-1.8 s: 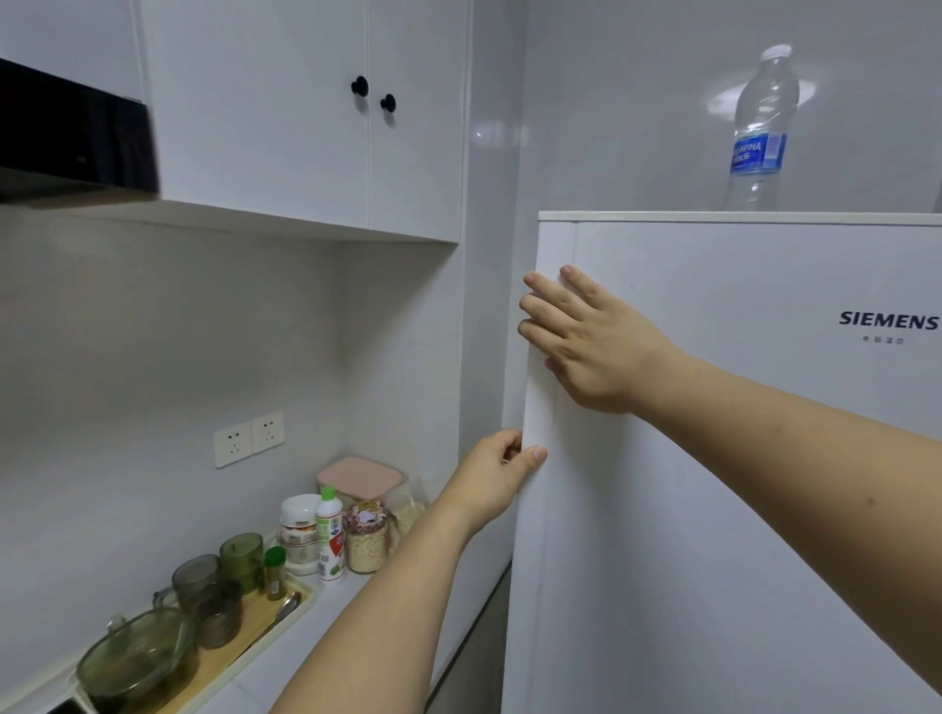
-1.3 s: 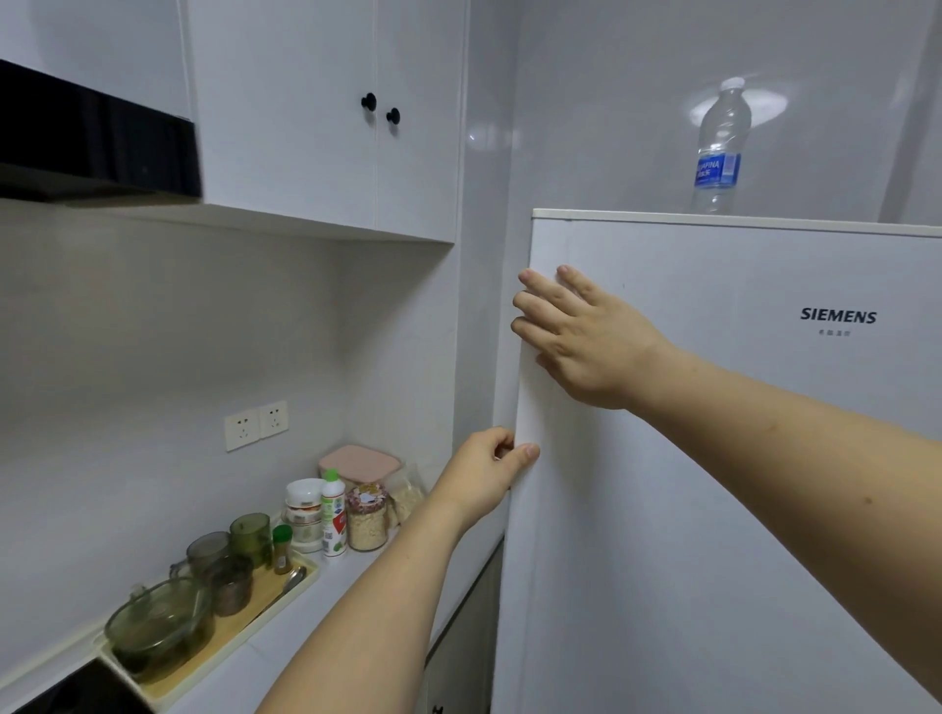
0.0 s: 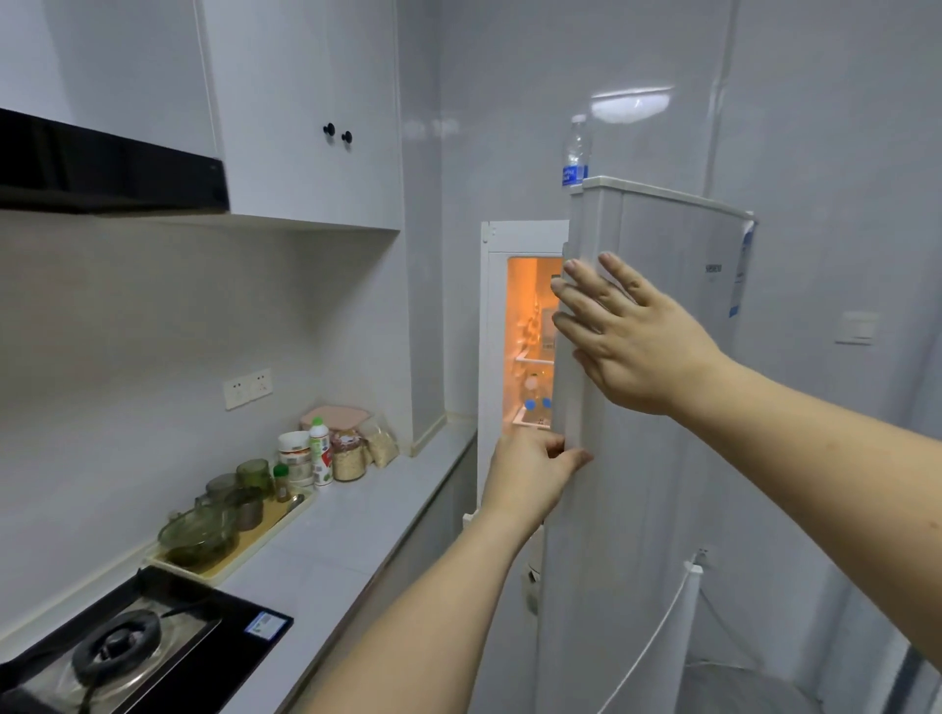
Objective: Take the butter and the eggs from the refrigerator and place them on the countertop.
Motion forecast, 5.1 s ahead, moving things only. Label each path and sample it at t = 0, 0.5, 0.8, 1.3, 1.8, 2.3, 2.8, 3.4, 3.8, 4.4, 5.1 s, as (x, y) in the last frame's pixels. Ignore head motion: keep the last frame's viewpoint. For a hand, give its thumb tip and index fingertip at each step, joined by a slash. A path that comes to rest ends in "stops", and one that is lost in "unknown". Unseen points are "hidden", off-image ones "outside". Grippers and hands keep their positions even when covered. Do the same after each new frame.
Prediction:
white upper refrigerator door: (645, 456) (640, 455) (621, 416) (693, 423) stops
gold and blue butter packet: hidden hidden hidden hidden hidden (602, 404) (621, 415) (634, 420) (626, 383) (505, 402) (292, 472)
gold and blue butter packet: hidden hidden hidden hidden hidden (598, 420) (601, 418) (618, 426) (626, 400) (531, 395) (327, 468)
left hand: (584, 450)/(555, 481) (527, 451)/(512, 457) (420, 415)/(410, 392) (439, 395)/(441, 381) (533, 386)/(543, 380) (613, 397)/(628, 391) (632, 416)/(644, 412) (634, 425)/(642, 420) (628, 384)/(629, 387) (504, 404)/(499, 406) (292, 472)/(286, 486)
right hand: (582, 339)/(582, 310) (538, 348)/(529, 312) (441, 349)/(442, 314) (475, 378)/(486, 353) (552, 373)/(570, 362) (608, 395)/(621, 405) (607, 423)/(610, 419) (613, 427)/(629, 434) (628, 395)/(630, 400) (531, 389)/(536, 394) (335, 465)/(333, 466)

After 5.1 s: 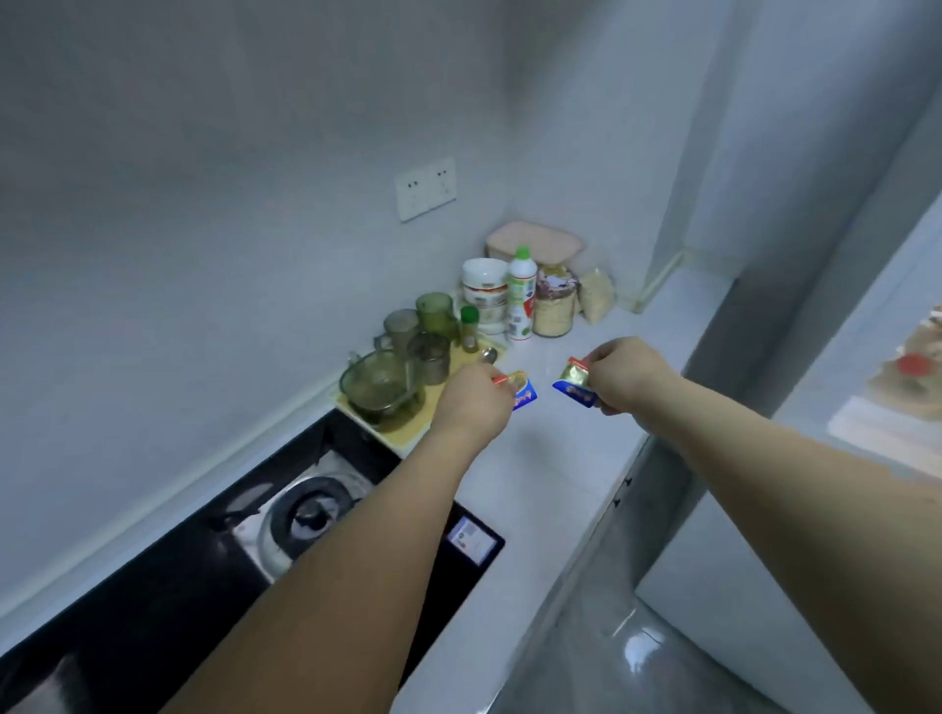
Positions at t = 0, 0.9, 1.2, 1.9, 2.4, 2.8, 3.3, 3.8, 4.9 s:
gold and blue butter packet: (575, 383) outside hidden hidden hidden hidden hidden hidden hidden
left hand: (511, 377)/(503, 404) outside unknown
right hand: (591, 379)/(580, 374) outside unknown

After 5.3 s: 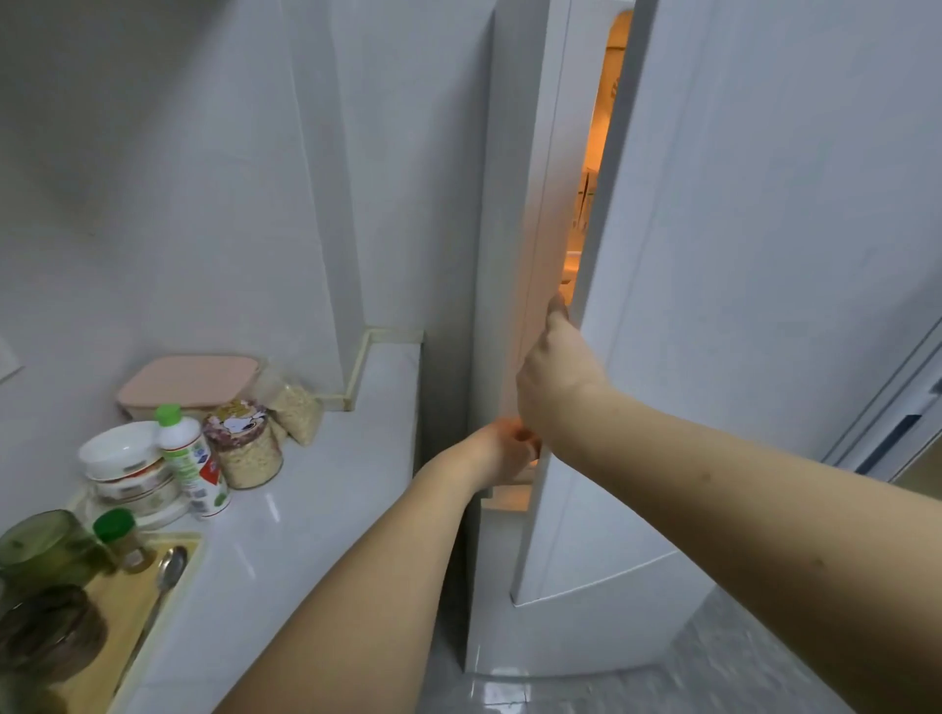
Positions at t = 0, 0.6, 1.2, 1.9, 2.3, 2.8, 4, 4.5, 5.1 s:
white upper refrigerator door: (751, 280) (807, 331) outside outside stops
left hand: (538, 437)/(543, 446) (607, 537)/(612, 535) (625, 564)/(629, 553) (734, 398)/(736, 391) (831, 369)/(840, 363) outside outside outside outside
right hand: (553, 409)/(552, 372) (619, 480)/(609, 425) (677, 450)/(680, 389) (854, 420)/(858, 402) outside outside outside outside outside

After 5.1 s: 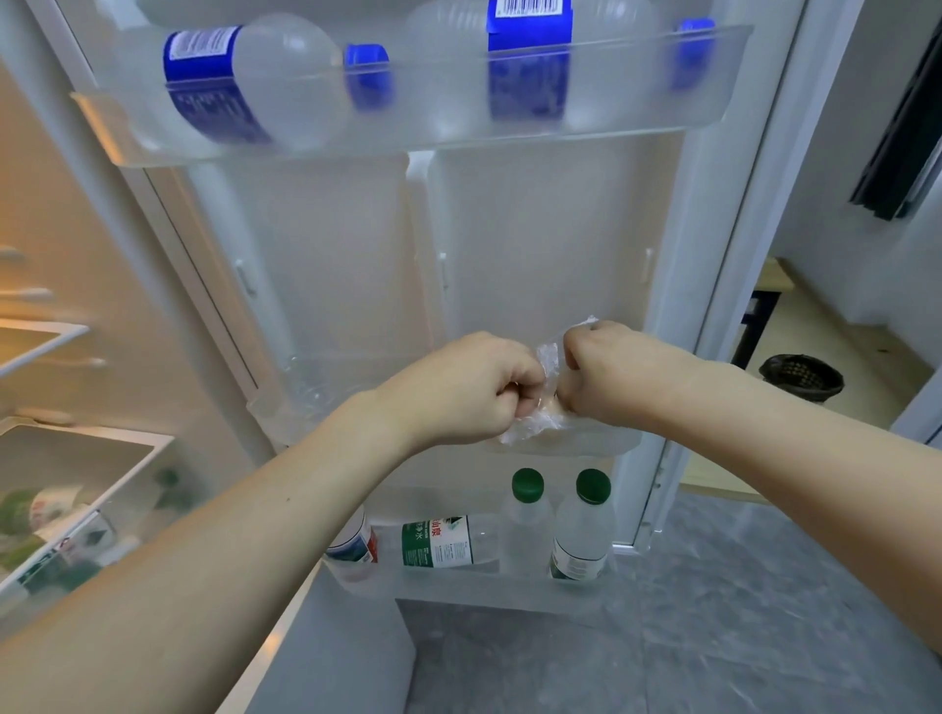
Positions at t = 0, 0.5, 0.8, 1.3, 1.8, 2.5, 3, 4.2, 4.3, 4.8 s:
brown egg: hidden hidden hidden hidden (546, 400) (540, 410) (499, 348) hidden hidden hidden
pale cream egg: hidden hidden hidden hidden (579, 379) (579, 386) (579, 353) hidden hidden hidden
clear plastic bag: (543, 395) (550, 397) (565, 398) (573, 400) (580, 420) (577, 432) (577, 432) hidden hidden hidden
left hand: (497, 394)/(518, 417) (535, 405)/(533, 409) (560, 408)/(536, 404) (554, 412)/(536, 394) (550, 413)/(541, 393) (545, 422)/(548, 403) (504, 363)/(514, 328) unknown
right hand: (571, 379)/(584, 376) (572, 385)/(567, 362) (572, 401)/(569, 370) (569, 405)/(571, 384) (566, 386)/(569, 383) (573, 389)/(569, 389) (568, 375)/(569, 355) unknown

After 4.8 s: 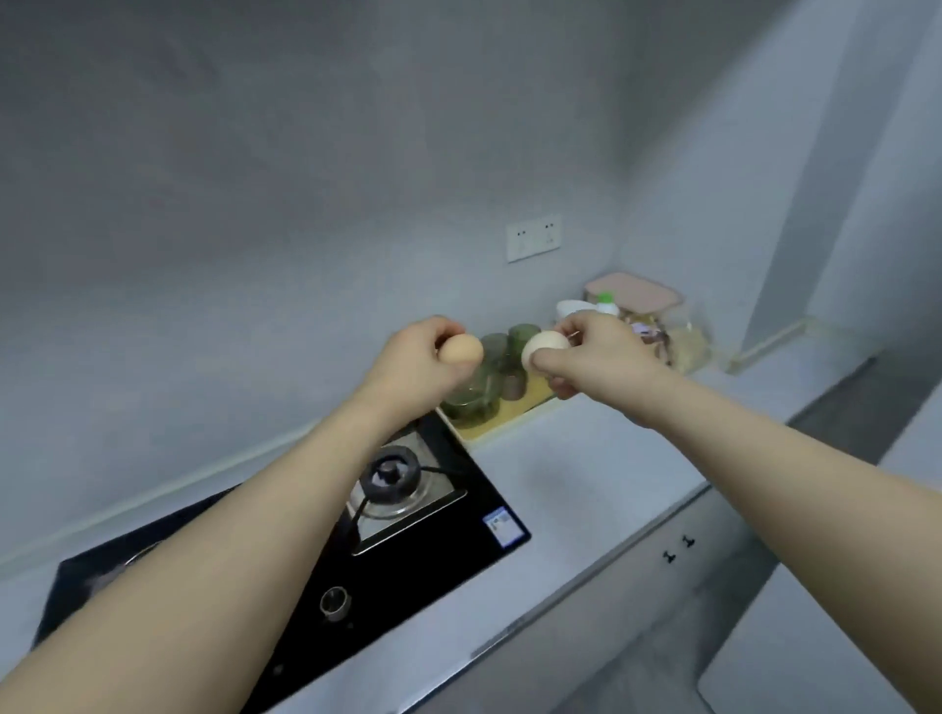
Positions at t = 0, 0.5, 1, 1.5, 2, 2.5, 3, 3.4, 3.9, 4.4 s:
brown egg: (461, 353) outside outside outside outside outside outside outside outside outside
pale cream egg: (545, 353) (101, 532) outside outside outside outside outside outside outside outside
left hand: (473, 362)/(471, 339) outside outside outside outside outside outside outside outside outside
right hand: (533, 361)/(544, 349) (77, 552)/(110, 514) outside outside outside outside outside outside outside outside

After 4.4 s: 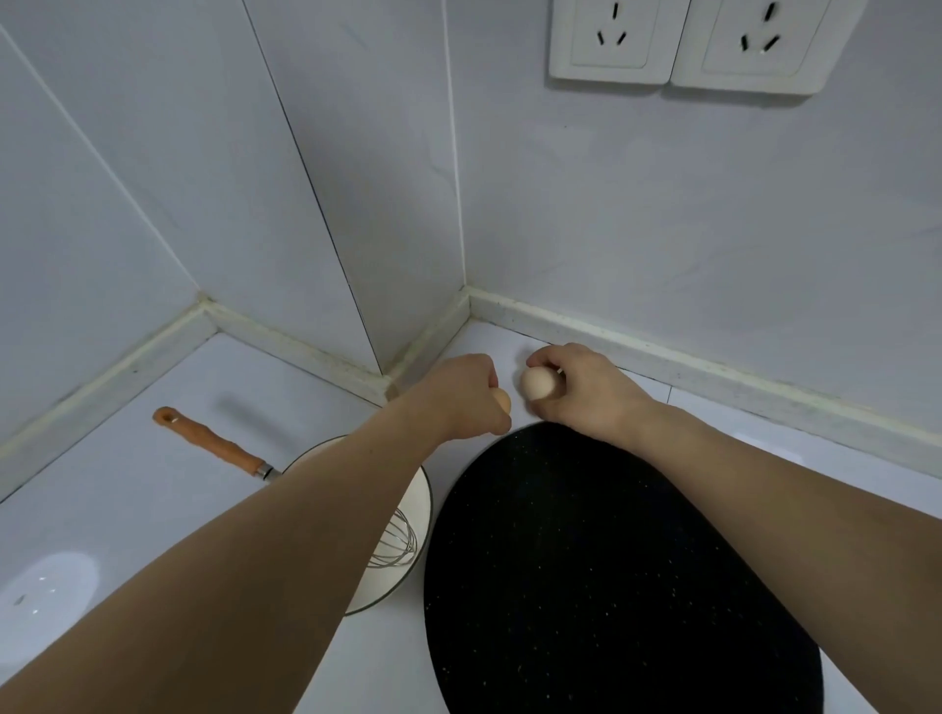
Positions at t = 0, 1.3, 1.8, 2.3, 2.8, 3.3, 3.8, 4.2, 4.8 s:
brown egg: (496, 402) (505, 414) (504, 417) (548, 497) outside hidden hidden hidden hidden
pale cream egg: (539, 384) (543, 397) (545, 398) (542, 410) (542, 410) (542, 410) (542, 410) hidden hidden
left hand: (504, 419)/(496, 389) (515, 434)/(506, 396) (513, 438)/(501, 386) (512, 402)/(497, 360) (690, 452)/(648, 361) unknown
right hand: (529, 405)/(524, 364) (537, 420)/(529, 369) (538, 422)/(538, 345) (567, 422)/(577, 336) (801, 538)/(814, 395) unknown

